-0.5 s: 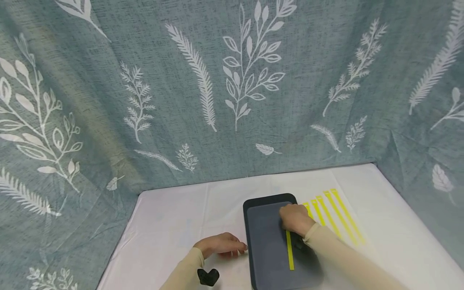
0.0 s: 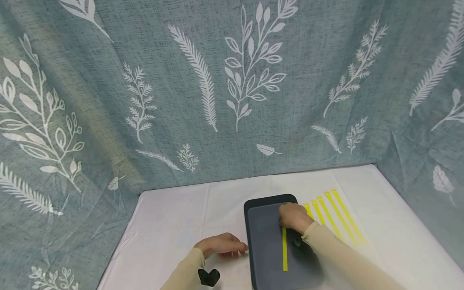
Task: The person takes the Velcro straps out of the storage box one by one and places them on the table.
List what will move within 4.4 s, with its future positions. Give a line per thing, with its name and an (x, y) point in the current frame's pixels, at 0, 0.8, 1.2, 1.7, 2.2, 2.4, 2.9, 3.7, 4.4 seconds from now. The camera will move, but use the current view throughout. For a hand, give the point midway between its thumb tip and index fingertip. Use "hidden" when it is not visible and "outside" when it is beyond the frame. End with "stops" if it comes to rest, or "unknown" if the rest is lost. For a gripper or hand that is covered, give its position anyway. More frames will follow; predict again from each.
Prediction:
yellow Velcro strap: (284, 242) (292, 239) (285, 241) (279, 238) (275, 230) (277, 225) (279, 213) (298, 192) (309, 188)
right hand: (273, 220) (269, 224) (265, 226) (259, 218) (259, 208) (261, 205) (262, 195) (279, 174) (291, 171)

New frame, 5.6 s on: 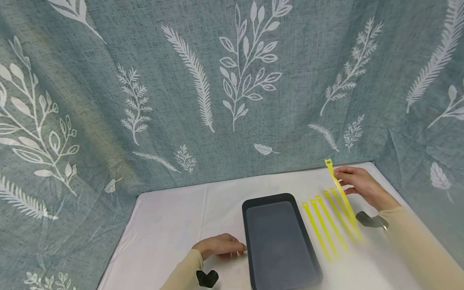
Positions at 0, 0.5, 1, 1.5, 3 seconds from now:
yellow Velcro strap: (341, 192) (351, 196) (356, 204) (356, 209) (356, 213)
right hand: (320, 171) (330, 177) (336, 185) (338, 193) (334, 195)

